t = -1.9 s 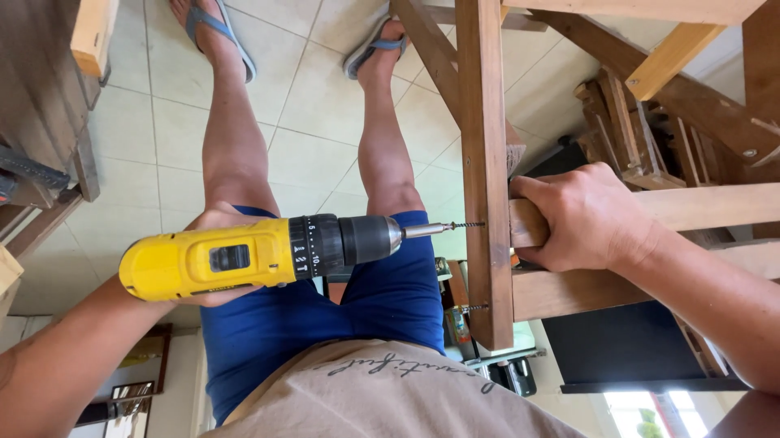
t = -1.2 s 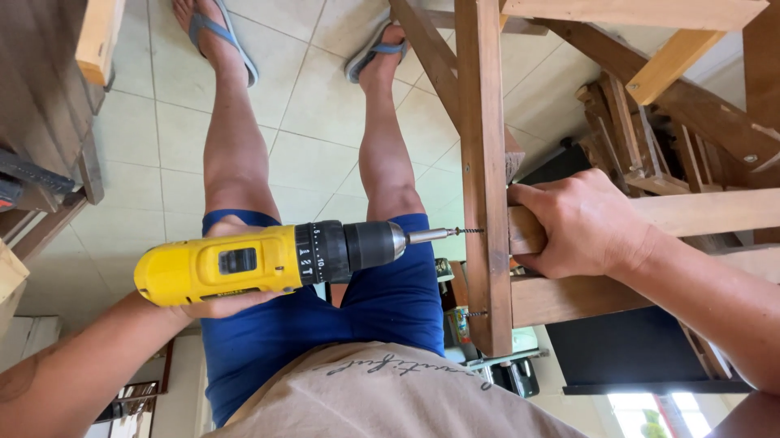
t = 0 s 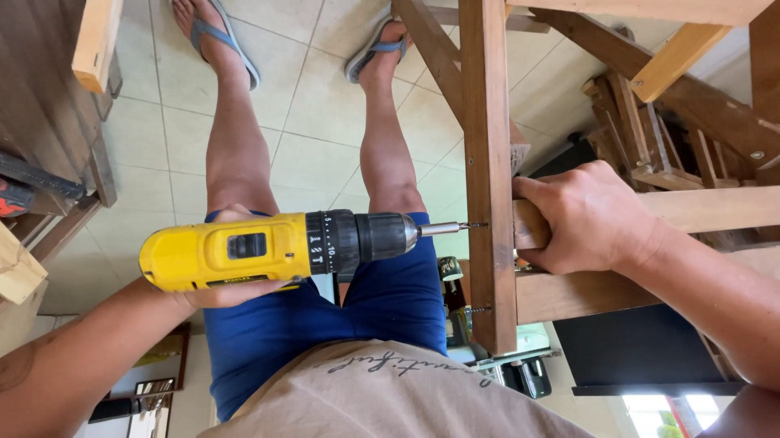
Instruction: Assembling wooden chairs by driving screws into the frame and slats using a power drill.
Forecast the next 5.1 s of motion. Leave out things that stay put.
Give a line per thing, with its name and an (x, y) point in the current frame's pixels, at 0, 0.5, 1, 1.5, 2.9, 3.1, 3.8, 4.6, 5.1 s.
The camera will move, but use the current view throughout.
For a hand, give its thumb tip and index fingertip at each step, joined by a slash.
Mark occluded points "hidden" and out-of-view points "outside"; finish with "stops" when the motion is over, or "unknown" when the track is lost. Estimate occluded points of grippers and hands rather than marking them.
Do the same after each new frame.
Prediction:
yellow cordless drill: (278, 247) (285, 230) (273, 232) (287, 220) (302, 254) (303, 257) (295, 240) (306, 247) (320, 239)
wooden folding chair: (579, 158) (610, 152) (618, 152) (622, 157) (596, 165) (601, 165) (601, 161) (597, 161) (602, 158)
left hand: (311, 277)/(318, 263) (308, 268)/(313, 260) (299, 269)/(291, 270) (288, 271)/(291, 256) (280, 299)/(303, 259) (287, 292)/(316, 249) (271, 296)/(295, 257) (298, 261)/(306, 250) (305, 260)/(342, 239)
right hand: (524, 252)/(531, 212) (527, 246)/(529, 192) (561, 297)/(590, 240) (598, 247)/(623, 193) (769, 124)/outside (770, 125)/outside (772, 118)/outside stops

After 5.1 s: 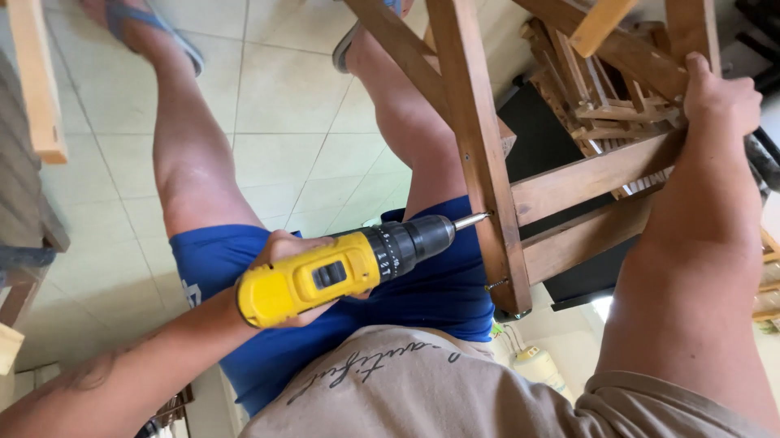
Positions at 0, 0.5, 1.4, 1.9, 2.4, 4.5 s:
yellow cordless drill: (344, 268) (350, 265) (325, 353) (323, 349) (320, 345) (321, 355)
wooden folding chair: (555, 107) (553, 105) (555, 149) (552, 143) (553, 140) (544, 160)
left hand: (338, 290)/(362, 261) (362, 296)/(363, 278) (316, 390)/(337, 339) (322, 390)/(335, 340) (315, 348)/(330, 330) (328, 388)/(327, 357)
right hand: (688, 46)/(724, 85) (687, 50)/(719, 90) (689, 75)/(708, 95) (691, 67)/(702, 96) (695, 67)/(717, 95) (687, 78)/(683, 92)

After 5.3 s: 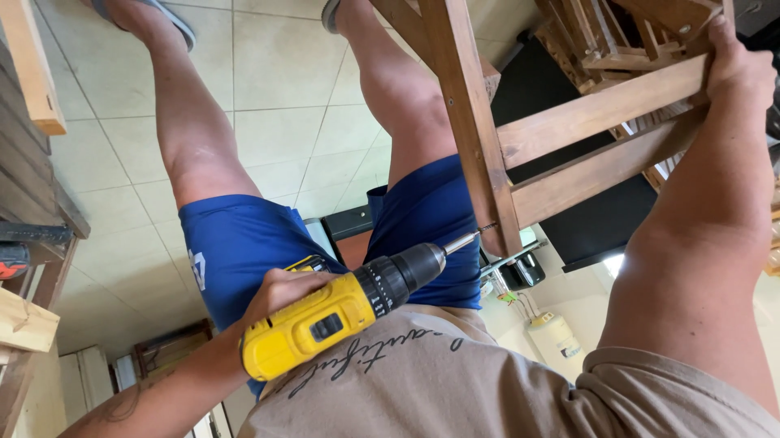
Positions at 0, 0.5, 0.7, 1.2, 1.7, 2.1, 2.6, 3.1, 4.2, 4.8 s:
yellow cordless drill: (341, 310) (339, 304) (342, 309) (343, 296) (347, 295) (354, 297) (361, 299) (334, 304) outside outside
wooden folding chair: (567, 116) (563, 117) (563, 117) (564, 115) (562, 113) (565, 111) (553, 104) (530, 89) outside outside
left hand: (350, 340)/(353, 287) (349, 333)/(348, 296) (354, 340)/(350, 289) (339, 338)/(349, 286) (352, 326)/(347, 297) (344, 341)/(360, 284) (372, 336)/(354, 312) (353, 342)/(344, 297) outside/(307, 431) outside
right hand: (715, 18)/(751, 57) (711, 20)/(747, 58) (709, 18)/(745, 57) (712, 17)/(746, 56) (711, 13)/(747, 49) (714, 18)/(747, 59) (713, 15)/(743, 57) (712, 8)/(712, 35) (555, 179)/(567, 146) (593, 163)/(603, 140)

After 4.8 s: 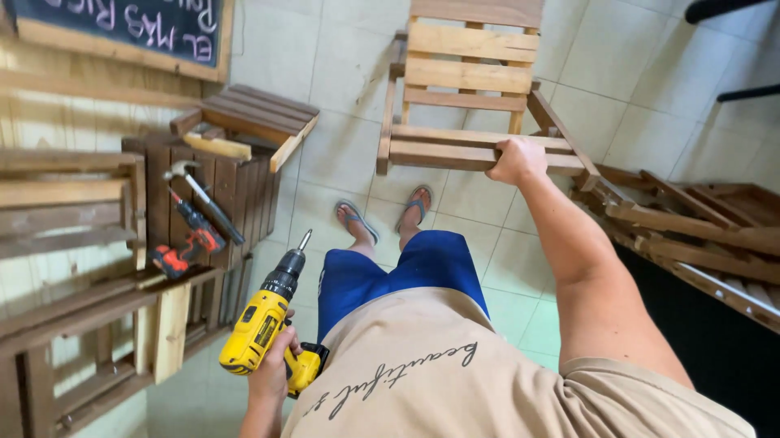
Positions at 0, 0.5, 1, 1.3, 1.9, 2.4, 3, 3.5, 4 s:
yellow cordless drill: (264, 321) (223, 384) (255, 381) (285, 388) (302, 425) (262, 390) (224, 288) (229, 238) (206, 238)
wooden folding chair: (469, 91) (448, 92) (416, 82) (417, 69) (421, 82) (416, 77) stops
orange and black cordless drill: (195, 240) (195, 240) (195, 240) (195, 240) (195, 240) (195, 240) (195, 240) (207, 235) (189, 279)
left hand: (291, 327)/(290, 311) (239, 384)/(243, 396) (266, 376)/(266, 364) (298, 381)/(292, 367) (312, 416)/(326, 431) (272, 402)/(263, 400) (242, 321)/(236, 312) (209, 242)/(198, 235) (194, 290)/(180, 282)
right hand: (492, 171)/(500, 163) (407, 111)/(416, 117) (372, 76)/(375, 101) (371, 51)/(377, 72) (363, 64)/(378, 79) (300, 277)/(303, 269) (202, 286)/(211, 280) (205, 227)/(220, 225) (181, 225)/(198, 228)

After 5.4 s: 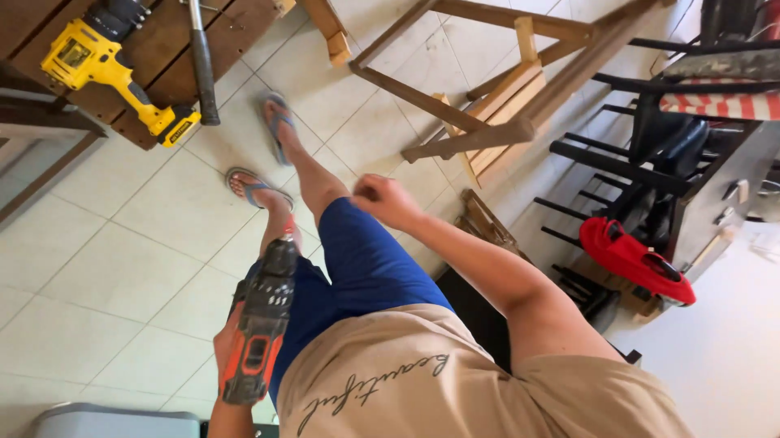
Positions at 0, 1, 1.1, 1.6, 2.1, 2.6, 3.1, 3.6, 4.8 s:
wooden folding chair: (512, 91) (518, 107) (514, 106) (522, 95) (521, 98) (522, 100) (519, 99) (517, 93) (518, 91)
orange and black cordless drill: (262, 328) (468, 236) (466, 229) (449, 214) (449, 213) (451, 214) (456, 217) stops
left hand: (246, 308)/(249, 308) (478, 245)/(477, 233) (478, 239)/(477, 226) (464, 224)/(464, 216) (464, 223)/(464, 219) (465, 223)/(466, 220) (470, 225)/(473, 222) stops
right hand: (351, 198)/(355, 198) (530, 122)/(527, 94) (530, 121)/(526, 97) (542, 117)/(545, 105) (543, 116)/(550, 103) (539, 125)/(548, 104) (544, 122)/(549, 109) stops

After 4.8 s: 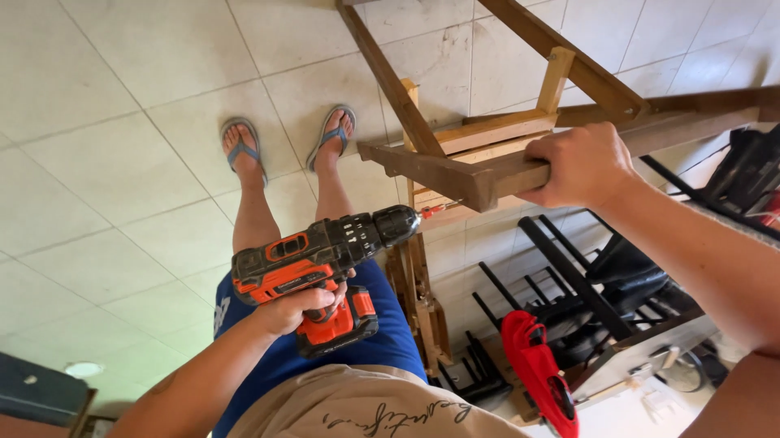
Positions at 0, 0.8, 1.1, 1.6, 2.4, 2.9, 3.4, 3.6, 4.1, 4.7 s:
wooden folding chair: (512, 134) (534, 164) (516, 155) (503, 148) (502, 147) (503, 144) (504, 144) stops
left hand: (333, 294)/(345, 289) (323, 297)/(342, 279) (328, 295)/(345, 271) (329, 293)/(350, 275) (330, 294)/(351, 276) (332, 293)/(352, 279) (335, 289)/(350, 281) (333, 288)/(349, 280) (334, 285)/(338, 289) (335, 284)/(349, 277)
right hand: (521, 192)/(536, 170) (502, 200)/(539, 187) (510, 195)/(539, 182) (517, 194)/(542, 173) (517, 196)/(540, 177) (519, 198)/(542, 179) (522, 197)/(545, 182) stops

